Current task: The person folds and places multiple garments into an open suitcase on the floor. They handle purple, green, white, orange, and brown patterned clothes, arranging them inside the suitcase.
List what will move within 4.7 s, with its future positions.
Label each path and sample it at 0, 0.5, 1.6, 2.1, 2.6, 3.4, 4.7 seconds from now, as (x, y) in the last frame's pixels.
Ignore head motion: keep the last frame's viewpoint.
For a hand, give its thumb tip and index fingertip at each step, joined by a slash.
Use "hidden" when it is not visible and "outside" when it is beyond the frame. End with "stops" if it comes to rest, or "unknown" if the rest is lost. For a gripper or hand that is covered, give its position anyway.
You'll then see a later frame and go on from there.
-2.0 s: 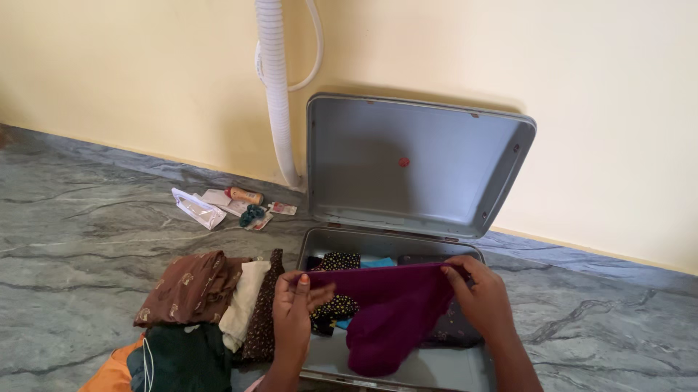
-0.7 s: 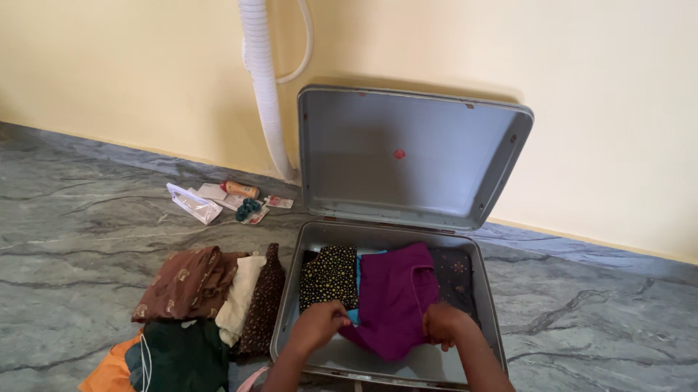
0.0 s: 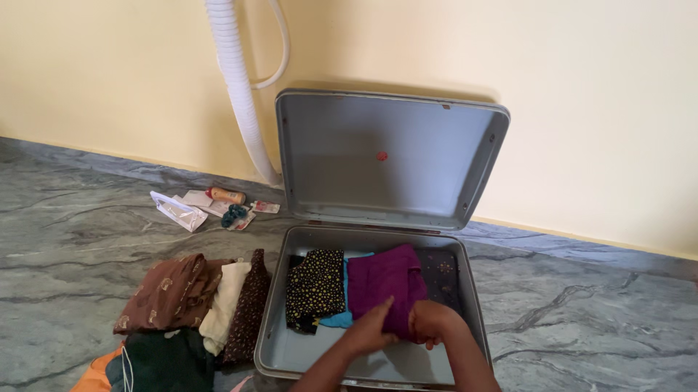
purple garment: (384, 286) (386, 306) (382, 294) (382, 293) (357, 310) (329, 348) (312, 346)
left hand: (396, 335)/(391, 291) (387, 347)/(397, 337) (394, 327)/(394, 290) (365, 280)/(375, 280) (301, 293)/(298, 288) (322, 331)/(320, 319) (232, 303)/(221, 298)
right hand: (419, 341)/(416, 339) (415, 318)/(409, 309) (416, 299)/(420, 290) (395, 301)/(414, 261) (363, 303)/(360, 290) (349, 330)/(349, 322) (334, 330)/(330, 312)

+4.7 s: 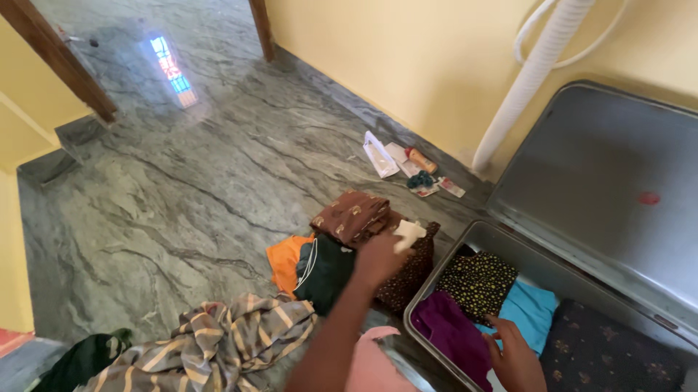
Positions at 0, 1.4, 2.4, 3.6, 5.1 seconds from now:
dark green garment with white piping: (324, 272) (358, 271) (504, 327) (502, 324) (541, 354)
left hand: (412, 254)/(402, 243) (354, 303)/(359, 293) (351, 281)/(351, 271) (476, 327)/(473, 314) (500, 328)/(524, 292)
right hand: (485, 338)/(488, 320) (381, 301)/(362, 281) (665, 337)/(663, 334) (640, 386)/(649, 369) (620, 376)/(637, 370)

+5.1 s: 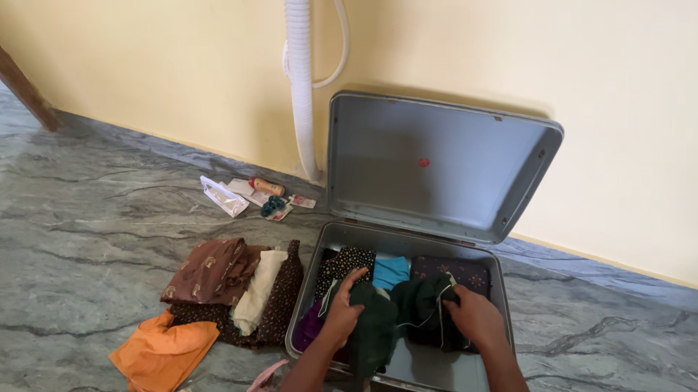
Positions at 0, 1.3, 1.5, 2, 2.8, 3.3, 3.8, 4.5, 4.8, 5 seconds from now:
dark green garment with white piping: (398, 314) (386, 311) (379, 309) (352, 307) (363, 308) (365, 306) (406, 274) (397, 319) (390, 319) (387, 319)
left hand: (362, 310)/(367, 271) (347, 286)/(340, 269) (330, 260)/(316, 245) (293, 261)/(286, 249) (296, 253)/(296, 244) (299, 249)/(296, 246) (337, 208)/(327, 205) (374, 302)/(376, 298) (396, 314)/(394, 312) (394, 316)/(398, 313)
right hand: (447, 301)/(456, 290) (454, 304)/(461, 299) (452, 303)/(457, 294) (436, 306)/(442, 300) (469, 291)/(472, 287) (481, 287)/(483, 276) (516, 268)/(522, 266) (427, 301)/(432, 294) (410, 314)/(411, 304) (402, 319)/(405, 310)

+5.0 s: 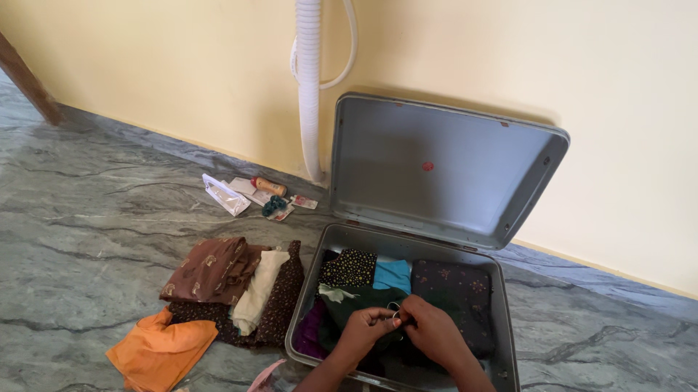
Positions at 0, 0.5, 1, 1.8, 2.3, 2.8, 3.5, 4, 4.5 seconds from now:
dark green garment with white piping: (388, 324) (393, 331) (398, 328) (395, 335) (397, 326) (420, 304) (417, 332) (401, 338) (401, 338)
left hand: (396, 321)/(400, 318) (389, 317)/(392, 313) (394, 318)/(398, 322) (389, 316)/(394, 309) (368, 333)/(366, 306) (356, 242)/(359, 233) (377, 282)/(375, 292) (402, 310)/(402, 304) (397, 310)/(394, 302)
right hand: (404, 325)/(408, 316) (413, 341)/(416, 333) (429, 318)/(426, 305) (413, 316)/(411, 307) (463, 287)/(459, 279) (505, 270)/(510, 265) (460, 277)/(472, 279) (410, 305)/(406, 308) (414, 311)/(401, 306)

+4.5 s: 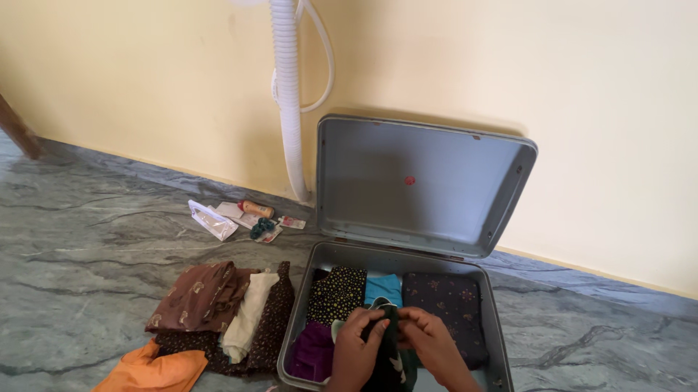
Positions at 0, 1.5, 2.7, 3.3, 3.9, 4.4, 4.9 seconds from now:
dark green garment with white piping: (392, 351) (438, 336) (428, 323) (422, 293) (418, 315) (425, 317) (427, 307)
left hand: (386, 322)/(383, 315) (412, 365)/(393, 330) (317, 275)/(316, 266) (337, 295)/(338, 279) (337, 309)/(336, 305) (410, 265)/(404, 249) (441, 384)/(421, 324)
right hand: (403, 322)/(391, 318) (483, 284)/(487, 281) (501, 287)/(504, 282) (482, 335)/(472, 322) (461, 362)/(452, 363) (462, 369)/(452, 371) (461, 356)/(453, 359)

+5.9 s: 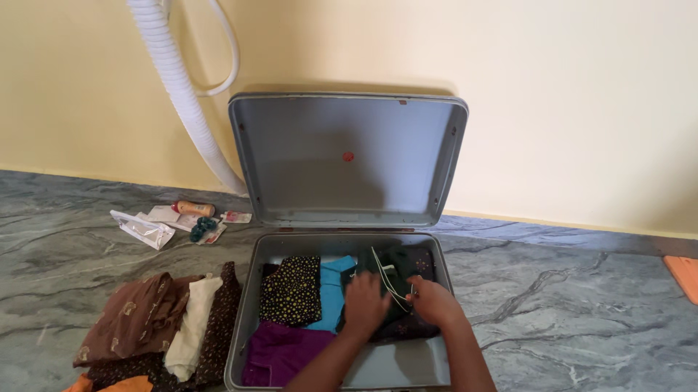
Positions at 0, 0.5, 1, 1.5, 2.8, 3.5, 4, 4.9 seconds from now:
dark green garment with white piping: (387, 281) (379, 285) (365, 303) (347, 304) (345, 354) (269, 356) (290, 361) (290, 361)
cream white garment: (193, 326) (193, 326) (193, 326) (193, 326) (193, 326) (193, 326) (201, 309) (318, 297)
left hand: (391, 297)/(375, 269) (384, 300)/(379, 279) (347, 287)/(368, 293) (331, 315)/(330, 307) (352, 380)/(356, 335) (258, 304)/(243, 296) (198, 336)/(189, 327) (311, 326)/(317, 311)
right hand: (408, 296)/(411, 281) (406, 298)/(408, 287) (356, 303)/(362, 284) (370, 319)/(357, 298) (370, 352)/(365, 309) (305, 339)/(298, 296) (294, 359)/(287, 337) (316, 295)/(309, 300)

